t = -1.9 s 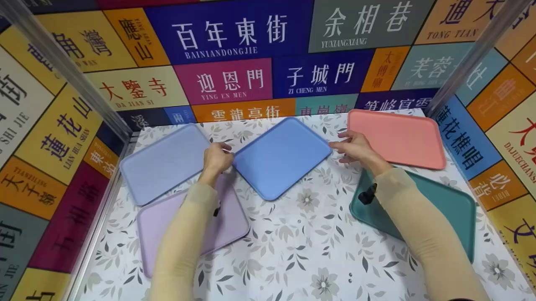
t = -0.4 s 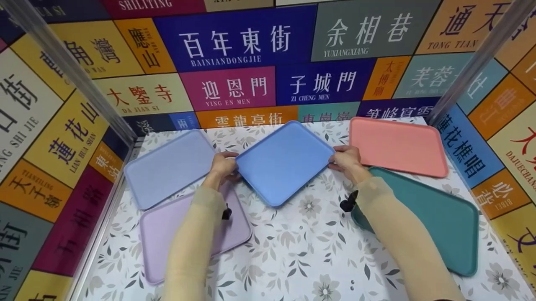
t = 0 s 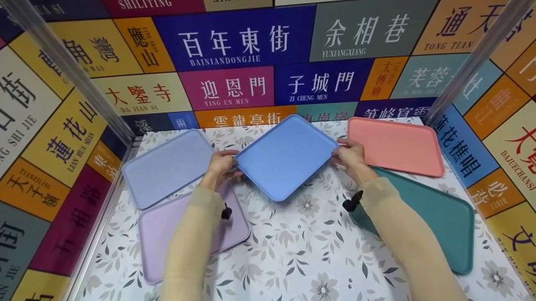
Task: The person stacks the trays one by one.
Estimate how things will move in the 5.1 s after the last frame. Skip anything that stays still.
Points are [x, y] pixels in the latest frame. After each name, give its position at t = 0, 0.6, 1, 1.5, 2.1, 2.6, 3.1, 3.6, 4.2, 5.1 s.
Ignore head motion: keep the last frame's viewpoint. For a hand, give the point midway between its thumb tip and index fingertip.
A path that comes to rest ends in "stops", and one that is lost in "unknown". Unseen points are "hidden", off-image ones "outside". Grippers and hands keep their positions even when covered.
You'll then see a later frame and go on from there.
left hand: [243, 155] [246, 152] [245, 152] [254, 143] [260, 145] [263, 153] [262, 154] [262, 155] [262, 156] [251, 161]
right hand: [339, 144] [327, 149] [326, 148] [331, 141] [328, 138] [325, 138] [321, 142] [320, 146] [321, 148] [317, 148]

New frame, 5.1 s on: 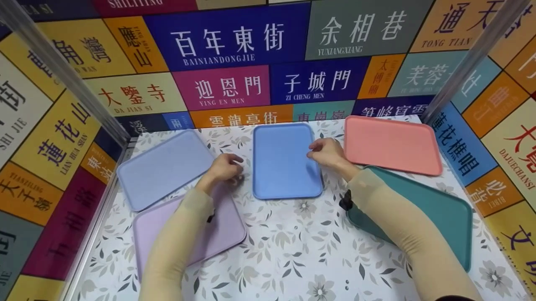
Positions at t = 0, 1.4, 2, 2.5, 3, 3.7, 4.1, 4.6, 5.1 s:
lilac tray: [208, 234] [208, 234] [208, 234] [208, 234] [194, 230] [196, 231] [196, 225] [203, 213] [214, 196]
left hand: [247, 162] [176, 198] [151, 223] [143, 233] [145, 229] [145, 225] [147, 215] [152, 200] [162, 187]
right hand: [314, 148] [256, 180] [246, 194] [239, 200] [238, 206] [242, 206] [245, 197] [252, 183] [262, 166]

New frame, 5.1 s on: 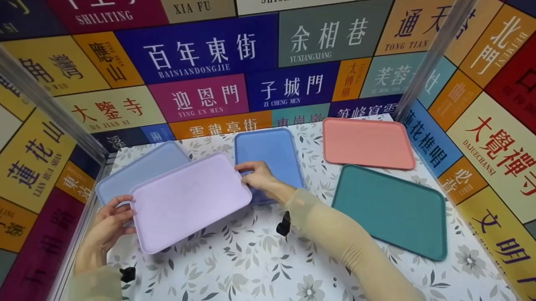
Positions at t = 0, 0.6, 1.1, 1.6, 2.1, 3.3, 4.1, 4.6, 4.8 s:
lilac tray: [190, 201] [195, 174] [202, 169] [209, 167] [216, 165] [244, 158] [268, 159] stops
left hand: [143, 201] [156, 188] [167, 186] [175, 185] [177, 171] [218, 153] [243, 160] [242, 163] [242, 164]
right hand: [244, 173] [245, 164] [238, 168] [244, 166] [253, 161] [281, 144] [300, 144] [299, 149] [300, 149]

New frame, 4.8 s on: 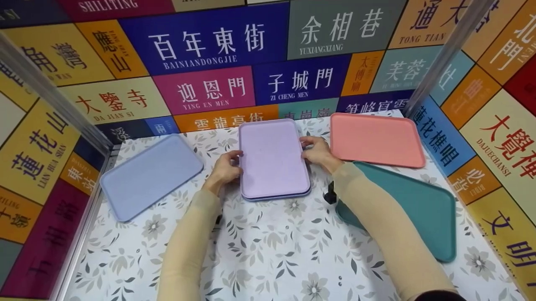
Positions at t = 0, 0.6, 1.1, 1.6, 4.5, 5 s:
lilac tray: [273, 159] [275, 163] [255, 167] stops
dark green tray: [415, 207] [415, 207] [415, 207] [415, 207] [392, 205] [384, 194]
left hand: [247, 159] [249, 162] [252, 160] [269, 154] [349, 179] [342, 165]
right hand: [306, 144] [308, 148] [311, 151] [335, 157] [447, 204] [439, 189]

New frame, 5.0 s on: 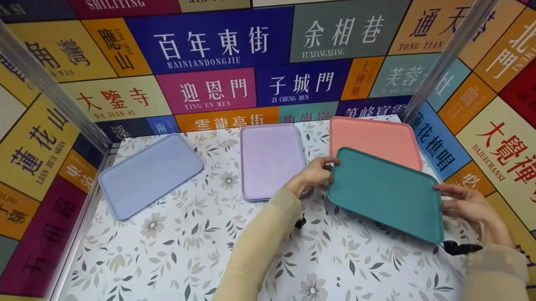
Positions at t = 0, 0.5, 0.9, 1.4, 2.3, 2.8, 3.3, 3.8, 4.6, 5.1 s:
dark green tray: [386, 194] [372, 178] [359, 171] [337, 156] [334, 138] [335, 137] [329, 144] [308, 153] [289, 156] [280, 160]
left hand: [341, 167] [326, 154] [316, 148] [299, 141] [296, 140] [298, 141] [283, 132] [272, 131] [260, 142] [252, 150]
right hand: [436, 192] [422, 171] [410, 161] [404, 150] [361, 152] [362, 148] [363, 145] [350, 144] [327, 141] [313, 146]

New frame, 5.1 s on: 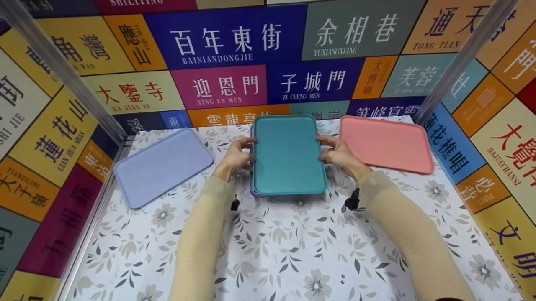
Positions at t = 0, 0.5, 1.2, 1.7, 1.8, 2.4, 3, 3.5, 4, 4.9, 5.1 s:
pale periwinkle tray: [162, 167] [162, 167] [162, 167] [162, 167] [162, 167] [162, 167] [162, 167] [162, 167] [162, 167] [163, 147] [162, 145]
left hand: [261, 146] [259, 147] [256, 149] [256, 150] [255, 151] [245, 145] [218, 146] [186, 151] [149, 164] [128, 179] [128, 177]
right hand: [322, 144] [317, 147] [316, 147] [317, 147] [317, 146] [304, 141] [274, 141] [249, 144] [230, 145] [214, 153] [212, 152]

